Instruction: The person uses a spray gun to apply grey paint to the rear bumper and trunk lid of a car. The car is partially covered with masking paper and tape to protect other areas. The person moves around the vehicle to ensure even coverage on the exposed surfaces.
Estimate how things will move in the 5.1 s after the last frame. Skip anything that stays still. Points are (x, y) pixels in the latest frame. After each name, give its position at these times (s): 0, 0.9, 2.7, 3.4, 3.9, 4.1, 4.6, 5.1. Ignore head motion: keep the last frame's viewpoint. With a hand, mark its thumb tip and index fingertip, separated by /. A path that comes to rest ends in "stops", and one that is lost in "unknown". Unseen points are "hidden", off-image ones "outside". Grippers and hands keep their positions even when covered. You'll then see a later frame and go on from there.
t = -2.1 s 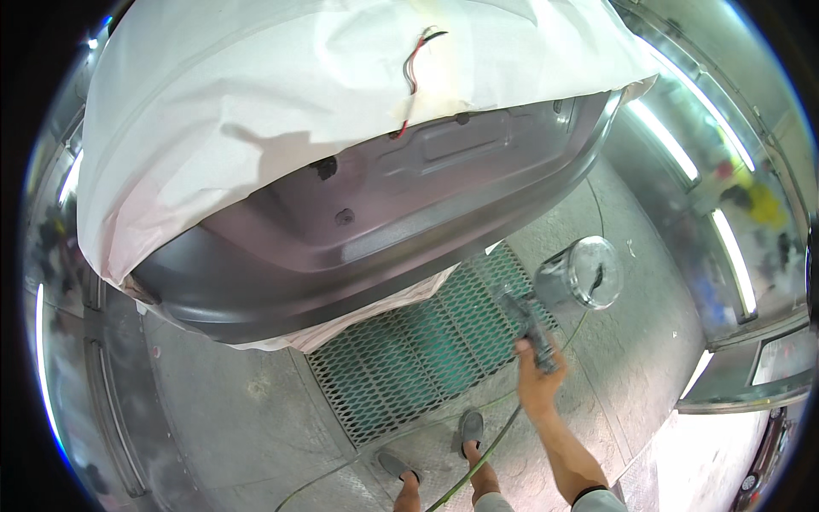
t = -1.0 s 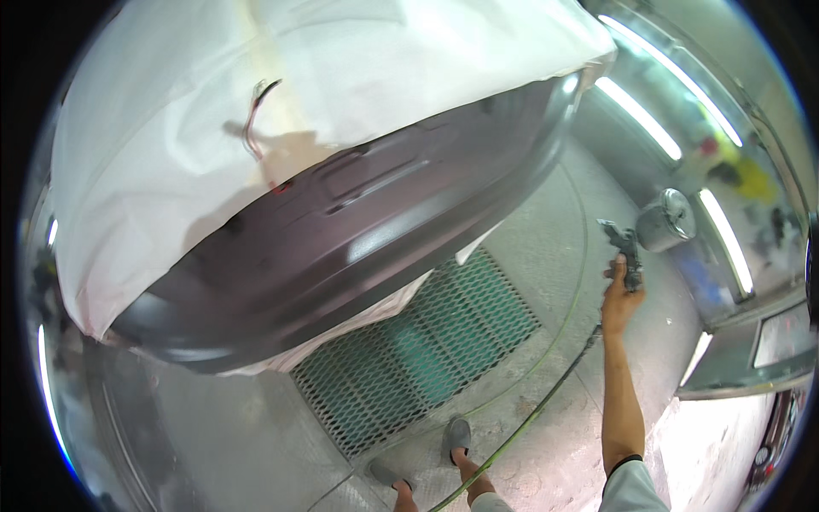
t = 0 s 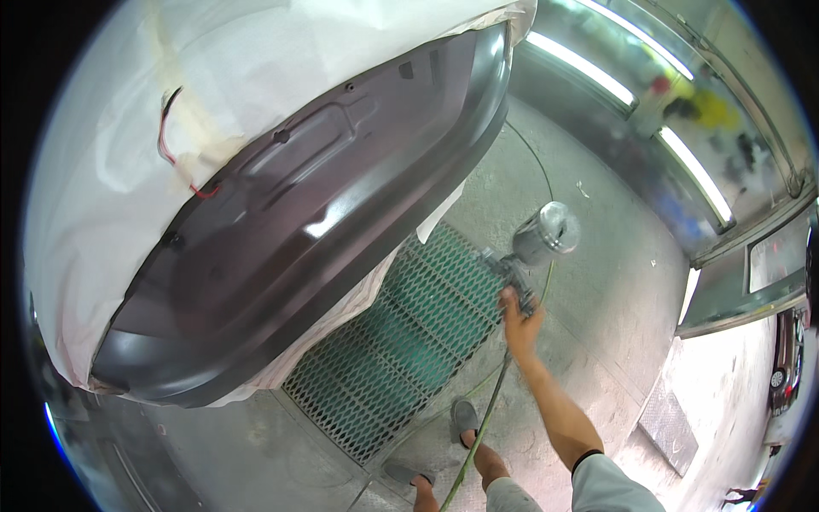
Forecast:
metal spray gun with paint cup: (527, 256) (390, 405) (439, 318) (528, 266) (390, 402) (317, 461) (352, 491) (224, 471)
green air hose: (481, 429) (433, 504) (445, 462) (474, 458) outside outside outside outside
right hand: (506, 292)/(505, 290) (384, 438)/(386, 418) (428, 354)/(431, 340) (514, 305)/(512, 306) (377, 450)/(380, 444) (314, 496)/(321, 491) (323, 507)/(333, 493) (238, 511)/(244, 496)

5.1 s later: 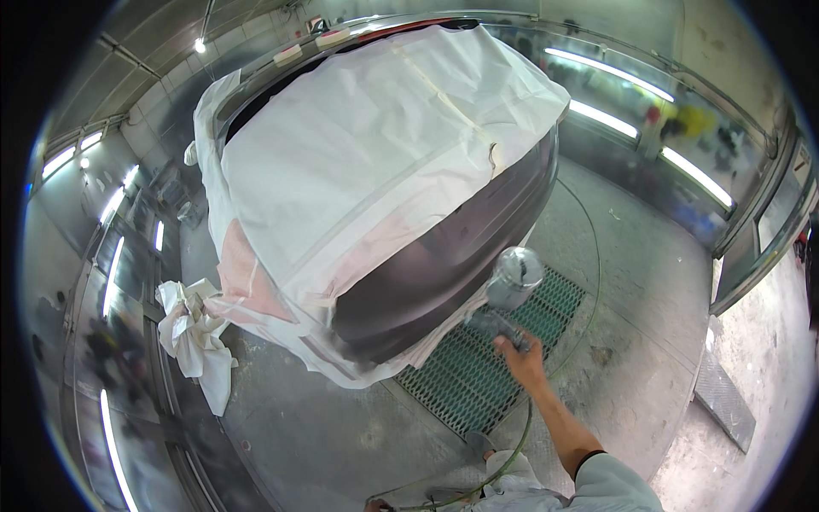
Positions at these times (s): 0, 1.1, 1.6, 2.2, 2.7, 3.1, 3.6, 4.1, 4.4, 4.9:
metal spray gun with paint cup: (504, 300) (445, 381) (503, 434) (267, 459) (203, 369) (176, 274) (180, 222) (192, 200) (193, 192) (188, 204)
green air hose: (493, 476) outside outside outside (223, 492) (180, 397) (173, 316) (187, 264) (191, 247) (190, 218)
left hand: (392, 507)/(389, 506) outside outside outside (213, 507)/(210, 511) (179, 416)/(175, 419) (180, 322)/(179, 319) (189, 310)/(191, 310) (172, 301)/(174, 308) (189, 245)/(191, 245)
right hand: (504, 336)/(503, 330) (429, 408)/(433, 405) (470, 448)/(487, 438) (260, 477)/(268, 468) (201, 395)/(208, 382) (173, 297)/(179, 294) (176, 237)/(183, 234) (188, 207)/(196, 204) (192, 198)/(198, 196) (190, 207)/(194, 208)

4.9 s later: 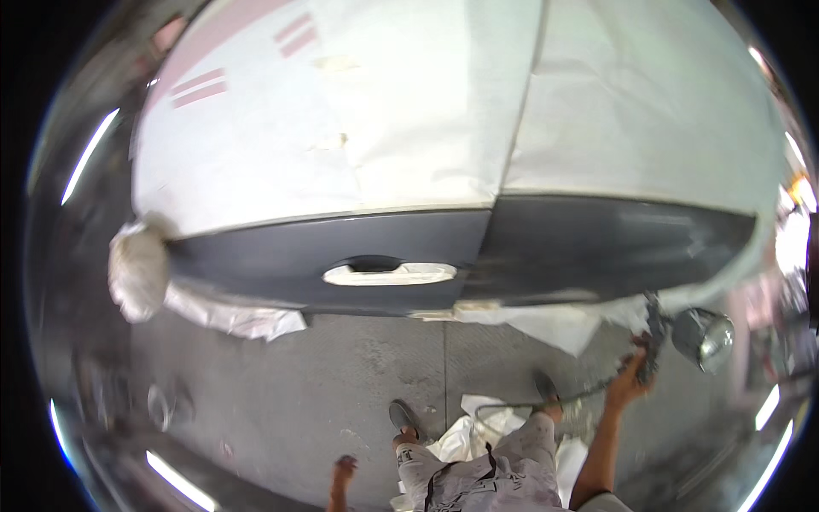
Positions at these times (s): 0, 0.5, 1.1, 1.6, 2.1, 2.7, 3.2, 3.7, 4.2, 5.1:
metal spray gun with paint cup: (674, 333) (615, 401) (519, 395) (497, 377) (484, 375) (482, 382) (449, 377) (494, 402) (494, 400) (483, 400)
green air hose: (525, 406) (500, 442) (626, 403) (582, 409) (518, 442) (501, 441) (483, 440) (498, 442) (506, 445) (481, 441)
left hand: (354, 459)/(354, 454) (322, 434)/(328, 429) (368, 407)/(369, 405) (465, 412)/(472, 409) (459, 396)/(465, 395) (452, 399)/(460, 399) (440, 398)/(443, 397) (416, 325)/(412, 314) (422, 311)/(414, 299) (428, 415)/(432, 405)
right hand: (642, 347)/(646, 335) (573, 420)/(597, 408) (490, 417)/(503, 407) (471, 397)/(474, 396) (466, 387)/(467, 382) (464, 392)/(467, 388) (438, 395)/(439, 396) (476, 405)/(474, 402) (477, 406)/(474, 405) (462, 406)/(467, 400)

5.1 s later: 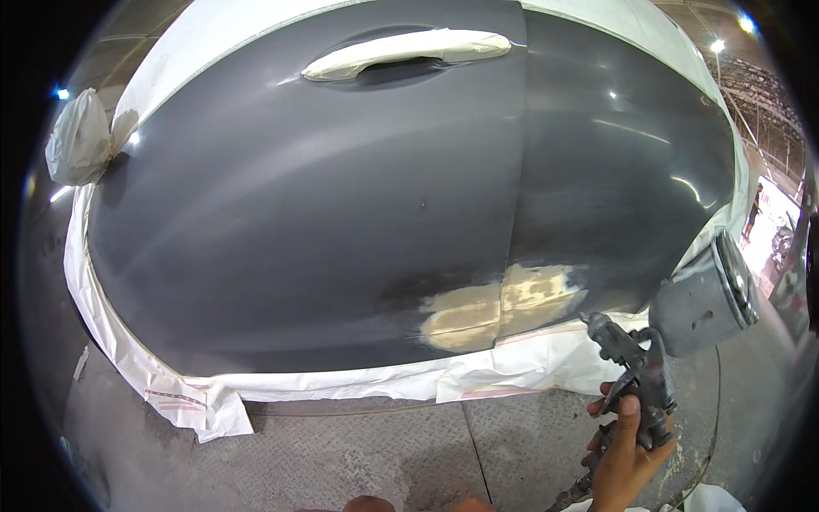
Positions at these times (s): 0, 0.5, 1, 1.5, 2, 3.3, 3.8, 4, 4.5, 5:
metal spray gun with paint cup: (662, 335) (571, 292) (639, 319) (672, 322) (558, 351) (583, 335) (624, 342) (619, 335) (538, 385) (649, 385)
green air hose: (714, 429) (682, 432) (662, 462) (664, 473) (665, 435) (677, 438) (673, 435) (676, 439) (674, 442) (670, 444)
left hand: outside outside/(466, 503) outside/(471, 502) outside/(473, 502) outside/(469, 503) outside/(472, 501) outside/(470, 502) outside/(469, 502) outside outside
right hand: (624, 393)/(615, 394) (543, 370)/(544, 358) (612, 379)/(601, 371) (650, 376)/(636, 368) (534, 426)/(527, 428) (546, 408)/(538, 399) (586, 404)/(579, 388) (589, 397)/(582, 385) (508, 444)/(509, 436) (623, 425)/(618, 423)

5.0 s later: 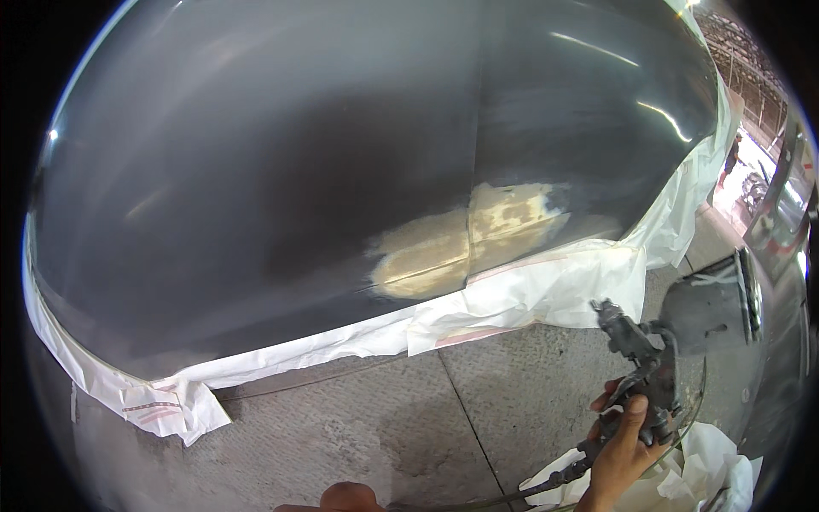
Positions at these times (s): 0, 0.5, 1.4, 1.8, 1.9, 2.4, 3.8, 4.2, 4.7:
metal spray gun with paint cup: (665, 335) (466, 360) (493, 382) (592, 363) (579, 358) (525, 362) (556, 356) (627, 348) (764, 242)
green air hose: (695, 410) (679, 421) (662, 430) (658, 432) (662, 410) (503, 487) (624, 475) (649, 462) (582, 471)
left hand: outside outside outside outside outside outside outside outside/(495, 471) (495, 492)/(491, 486)
right hand: (639, 389)/(628, 383) (460, 439)/(461, 426) (477, 449)/(485, 430) (559, 403)/(555, 402) (555, 399)/(549, 399) (515, 413)/(514, 415) (531, 396)/(526, 392) (613, 375)/(605, 365) (763, 264)/(749, 265)

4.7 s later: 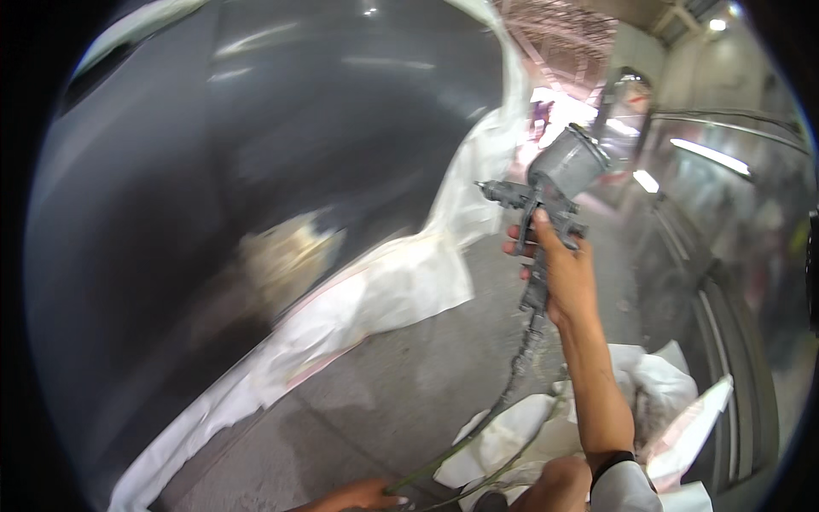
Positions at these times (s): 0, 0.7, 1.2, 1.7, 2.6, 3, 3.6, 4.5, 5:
metal spray gun with paint cup: (544, 192) (555, 105) (415, 319) (439, 301) (416, 314) (425, 317) (381, 338) (401, 295) (474, 251)
green air hose: (454, 448) (535, 389) (559, 394) (539, 388) (541, 402) (542, 401) (547, 400) (577, 383) (493, 454)
left hand: (407, 496)/(403, 492) (502, 448)/(494, 434) (329, 497)/(320, 477) outside outside outside outside outside/(407, 504) outside/(418, 500)
right hand: (546, 212)/(534, 218) (565, 122)/(544, 136) (421, 364)/(414, 350) (436, 337)/(433, 334) (412, 347)/(408, 353) (412, 348)/(406, 348) (377, 378)/(375, 358) (404, 345)/(399, 342) (463, 287)/(458, 297)

